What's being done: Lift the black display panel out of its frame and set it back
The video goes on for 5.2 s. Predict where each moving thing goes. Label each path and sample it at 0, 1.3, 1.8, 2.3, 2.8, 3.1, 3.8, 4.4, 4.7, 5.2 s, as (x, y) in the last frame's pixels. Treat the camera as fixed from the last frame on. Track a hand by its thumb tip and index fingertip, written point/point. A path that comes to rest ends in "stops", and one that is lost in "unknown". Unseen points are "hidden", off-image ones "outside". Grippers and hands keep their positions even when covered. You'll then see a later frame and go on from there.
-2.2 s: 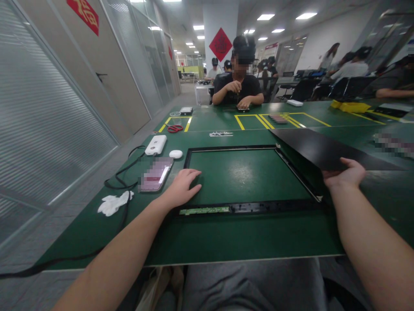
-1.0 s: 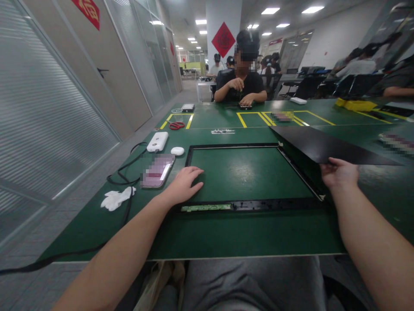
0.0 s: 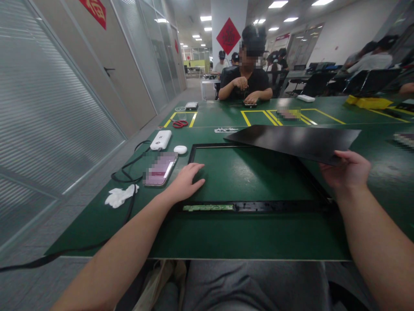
black display panel: (294, 143) (239, 161) (242, 163) (245, 167) stops
left hand: (204, 180)/(207, 167) (184, 159)/(187, 147) (190, 163)/(191, 150) (195, 166)/(197, 157) (196, 167)/(195, 157) (197, 167)/(197, 158) (196, 165)/(191, 159) stops
right hand: (333, 155)/(342, 142) (312, 162)/(305, 154) (315, 159)/(311, 155) (311, 161)/(308, 159) (307, 161)/(304, 159) unknown

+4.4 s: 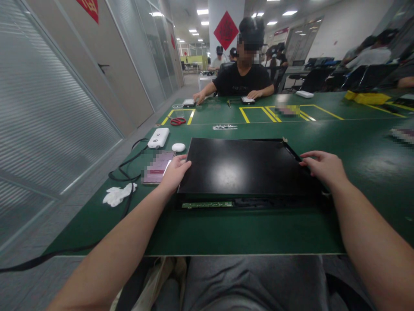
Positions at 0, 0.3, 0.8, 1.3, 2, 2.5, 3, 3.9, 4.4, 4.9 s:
left hand: (193, 162)/(189, 157) (194, 162)/(190, 158) (194, 162)/(192, 158) (195, 163)/(192, 158) (195, 163)/(191, 158) (195, 164)/(191, 158) (193, 165)/(191, 160) (195, 170)/(193, 165) stops

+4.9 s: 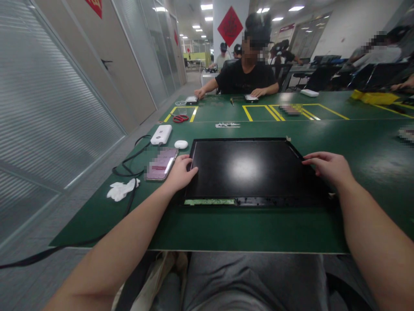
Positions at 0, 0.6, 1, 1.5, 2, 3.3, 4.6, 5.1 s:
left hand: (197, 169)/(195, 162) (208, 177)/(204, 161) (211, 192)/(213, 171) (209, 197)/(214, 175) (209, 196)/(215, 176) (206, 197)/(214, 178) (190, 167)/(193, 165) (193, 159)/(190, 150)

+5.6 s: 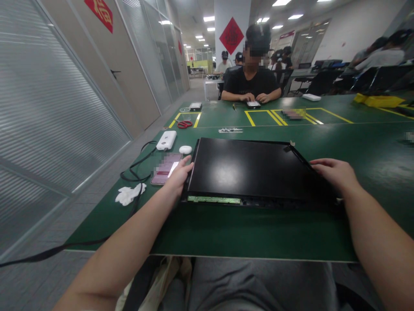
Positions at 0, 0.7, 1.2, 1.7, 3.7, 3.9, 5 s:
black display panel: (251, 168) (250, 166) (249, 166) (253, 162) (348, 149) (346, 149) (335, 150)
left hand: (198, 163)/(190, 156) (201, 161)/(203, 157) (207, 167)/(205, 158) (207, 166)/(204, 151) (211, 182)/(206, 170) stops

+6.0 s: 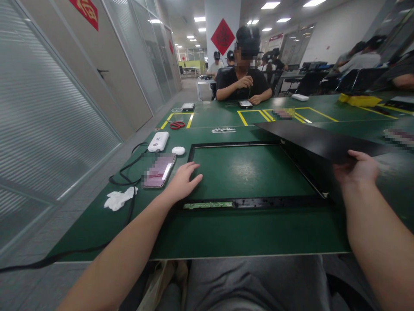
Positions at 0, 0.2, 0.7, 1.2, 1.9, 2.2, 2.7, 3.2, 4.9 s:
black display panel: (317, 141) (300, 136) (262, 158) (235, 158) (240, 162) (240, 162) (241, 164) (242, 162) (245, 169)
left hand: (201, 175)/(200, 167) (195, 164)/(195, 158) (190, 162)/(195, 153) (176, 155)/(177, 149) (185, 160)/(184, 155) (185, 159)/(185, 154) (187, 161)/(188, 156) (187, 164)/(190, 152) (195, 174)/(194, 168)
right hand: (347, 153)/(354, 151) (345, 148)/(349, 144) (330, 155)/(331, 151) (316, 155)/(302, 149) (313, 153)/(303, 152) stops

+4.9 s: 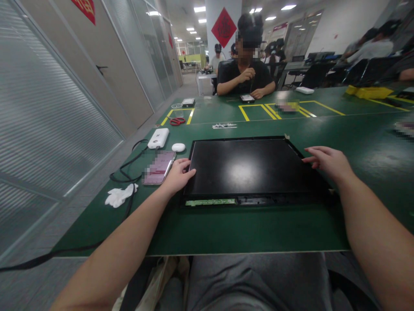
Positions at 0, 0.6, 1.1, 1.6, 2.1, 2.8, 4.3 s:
left hand: (195, 171)/(195, 164) (199, 171)/(195, 166) (202, 175)/(195, 165) (203, 177)/(195, 167) stops

